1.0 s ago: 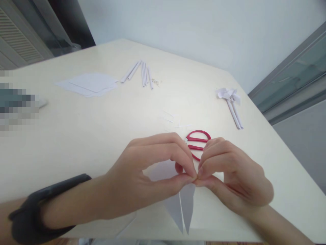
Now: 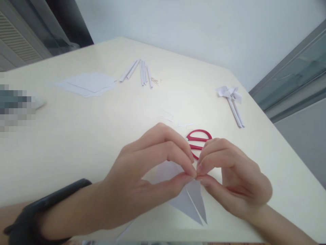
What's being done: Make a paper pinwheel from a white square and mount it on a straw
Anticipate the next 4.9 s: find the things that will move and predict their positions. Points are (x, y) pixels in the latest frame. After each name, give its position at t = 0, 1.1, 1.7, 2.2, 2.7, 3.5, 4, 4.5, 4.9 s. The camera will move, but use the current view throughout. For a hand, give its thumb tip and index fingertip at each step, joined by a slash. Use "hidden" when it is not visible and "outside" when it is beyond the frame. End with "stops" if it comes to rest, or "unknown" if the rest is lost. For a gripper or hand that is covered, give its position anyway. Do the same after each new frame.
white paper square with slits: (181, 189) (183, 192) (179, 190) (179, 189) (179, 194) (177, 191) (163, 198) (162, 202) (160, 200)
red-handled scissors: (192, 142) (192, 142) (192, 142) (192, 142) (192, 142) (192, 141) (193, 137) (197, 148) (197, 153)
left hand: (183, 172)/(196, 180) (183, 166)/(196, 170) (183, 162)/(192, 167) (184, 166)/(194, 169) (184, 164)/(196, 168) (183, 154)/(189, 159) (183, 142)/(183, 150) (185, 144)/(188, 148) (182, 147)/(184, 147)
right hand: (198, 176)/(200, 176) (197, 169)/(199, 173) (195, 168)/(195, 168) (198, 168)/(198, 168) (198, 166)/(199, 169) (199, 148)/(195, 139) (198, 141)/(198, 136) (188, 159)/(201, 145) (187, 163)/(198, 146)

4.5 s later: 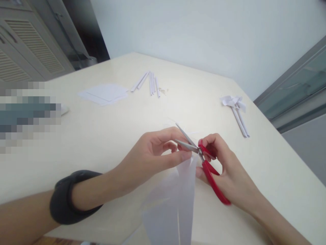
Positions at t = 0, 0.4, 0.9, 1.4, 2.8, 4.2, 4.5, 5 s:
white paper square with slits: (171, 206) (169, 204) (175, 200) (174, 201) (173, 201) (178, 188) (182, 191) (183, 193)
red-handled scissors: (203, 157) (203, 161) (203, 159) (204, 159) (203, 161) (198, 147) stops
left hand: (192, 152)/(195, 156) (189, 154)/(191, 154) (187, 155)/(189, 154) (190, 153)/(188, 154) (190, 152)/(189, 156) (188, 157)/(185, 151) (186, 158)/(187, 150) (189, 158)/(188, 151)
right hand: (194, 167)/(206, 154) (193, 170)/(204, 155) (195, 169)/(209, 153) (192, 168)/(210, 154) (198, 170)/(211, 155) (201, 151)/(198, 146) (190, 165)/(192, 162) (190, 162)/(191, 156)

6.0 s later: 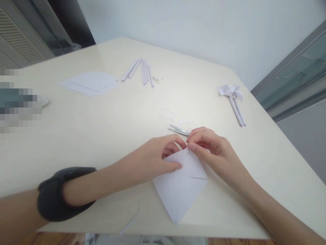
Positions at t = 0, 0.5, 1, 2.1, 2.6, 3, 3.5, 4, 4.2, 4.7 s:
white paper square with slits: (180, 180) (181, 156) (183, 166) (175, 184) (174, 187) (173, 186) (174, 184) (172, 188) (175, 188) (172, 188)
left hand: (180, 164)/(190, 152) (182, 145)/(183, 137) (187, 136)/(185, 148) (184, 155)/(186, 167) (183, 153)/(177, 168) (184, 153)/(187, 164) (183, 153)/(188, 164) (185, 153)/(186, 165) (181, 155)/(186, 165) (180, 155)/(184, 165)
right hand: (190, 144)/(190, 150) (202, 139)/(206, 144) (198, 140)/(199, 144) (192, 153)/(193, 156) (189, 155)/(186, 157) (191, 149)/(192, 155) (193, 143)/(193, 157) (187, 155)/(189, 156) (187, 153)/(188, 155) (190, 155)/(189, 157)

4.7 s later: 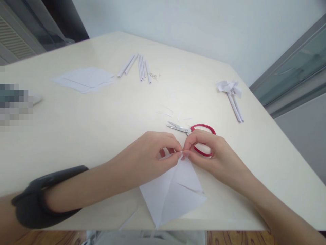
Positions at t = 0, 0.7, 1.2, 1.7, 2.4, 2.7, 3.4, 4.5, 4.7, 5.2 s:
white paper square with slits: (171, 185) (173, 183) (184, 184) (184, 185) (187, 183) (187, 185) (199, 192) (186, 195) (187, 195) (180, 196)
left hand: (179, 152)/(183, 161) (179, 151)/(185, 157) (180, 151)/(183, 157) (177, 153)/(182, 156) (177, 154)/(181, 158) (177, 154)/(182, 158) (188, 163)/(191, 171) (182, 160)/(190, 168) (183, 162)/(191, 171) (184, 163)/(191, 175)
right hand: (188, 152)/(188, 154) (191, 152)/(189, 154) (190, 151)/(189, 154) (191, 156)/(193, 157) (189, 152)/(191, 155) (190, 155)/(193, 157) (193, 162)/(196, 163) (192, 164)/(196, 163) (193, 165)/(196, 163) (193, 165)/(194, 165)

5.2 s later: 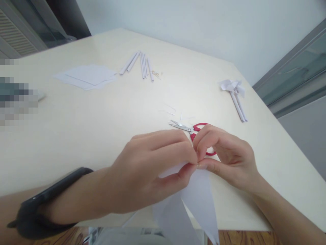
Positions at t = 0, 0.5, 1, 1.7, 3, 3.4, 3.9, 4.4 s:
white paper square with slits: (184, 194) (187, 191) (186, 191) (182, 190) (171, 178) (173, 179) (174, 182) (176, 180)
red-handled scissors: (194, 131) (194, 131) (194, 131) (194, 131) (206, 136) (203, 143) stops
left hand: (189, 161)/(196, 173) (189, 160)/(195, 168) (191, 160)/(198, 168) (192, 162)/(201, 161) (192, 134)/(190, 136) (195, 131)/(189, 133) (192, 136)/(189, 137) (192, 141)/(191, 140)
right hand: (197, 164)/(199, 164) (200, 163)/(203, 162) (202, 164)/(203, 163) (202, 161)/(205, 162) (198, 151)/(209, 135) (193, 157)/(207, 138) (192, 153)/(209, 137) (193, 152)/(210, 138)

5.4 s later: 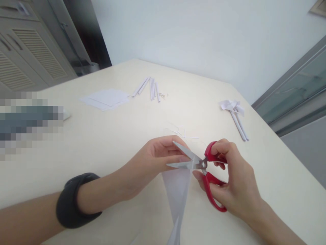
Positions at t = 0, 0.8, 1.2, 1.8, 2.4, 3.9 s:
white paper square with slits: (178, 201) (183, 198) (184, 198) (181, 205) (189, 200) (190, 204)
red-handled scissors: (206, 167) (205, 166) (211, 147) (197, 149) stops
left hand: (197, 159)/(191, 162) (196, 158)/(191, 162) (195, 160)/(188, 162) (192, 165)/(188, 161) (191, 161)/(188, 160) (189, 164)/(190, 160)
right hand: (199, 174)/(211, 159) (210, 173)/(213, 160) (205, 154)/(216, 148) (206, 151)/(201, 148) (190, 169)/(190, 164) (195, 161)/(193, 165)

